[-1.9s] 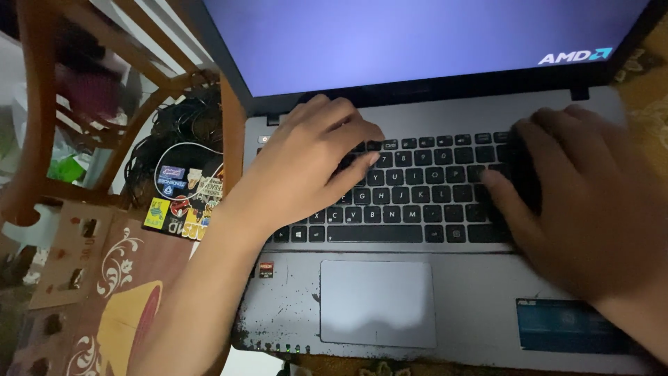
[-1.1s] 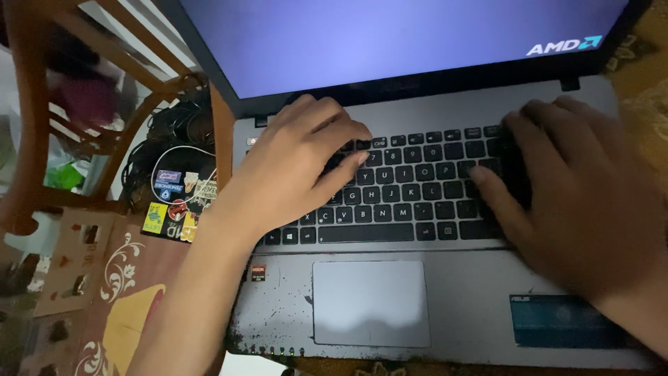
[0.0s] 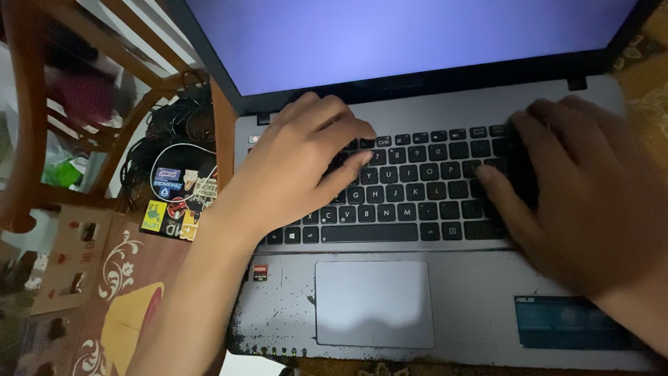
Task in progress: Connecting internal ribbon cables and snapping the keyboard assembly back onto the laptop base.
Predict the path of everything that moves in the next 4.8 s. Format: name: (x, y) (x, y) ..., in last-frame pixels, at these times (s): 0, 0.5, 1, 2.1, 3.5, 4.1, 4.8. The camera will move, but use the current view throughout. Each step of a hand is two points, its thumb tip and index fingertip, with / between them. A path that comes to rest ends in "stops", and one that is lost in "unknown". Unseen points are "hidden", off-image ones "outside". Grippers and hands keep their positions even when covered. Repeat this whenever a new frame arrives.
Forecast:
left hand: (367, 152)/(371, 139) (367, 151)/(369, 140) (366, 152)/(371, 138) (365, 153)/(369, 142) (365, 153)/(369, 139) (372, 163)/(378, 139) (396, 191)/(410, 130)
right hand: (479, 173)/(521, 112) (479, 172)/(520, 113) (481, 172)/(522, 115) (480, 170)/(517, 118) (480, 170)/(515, 115) (472, 173)/(512, 117) (467, 181)/(490, 118)

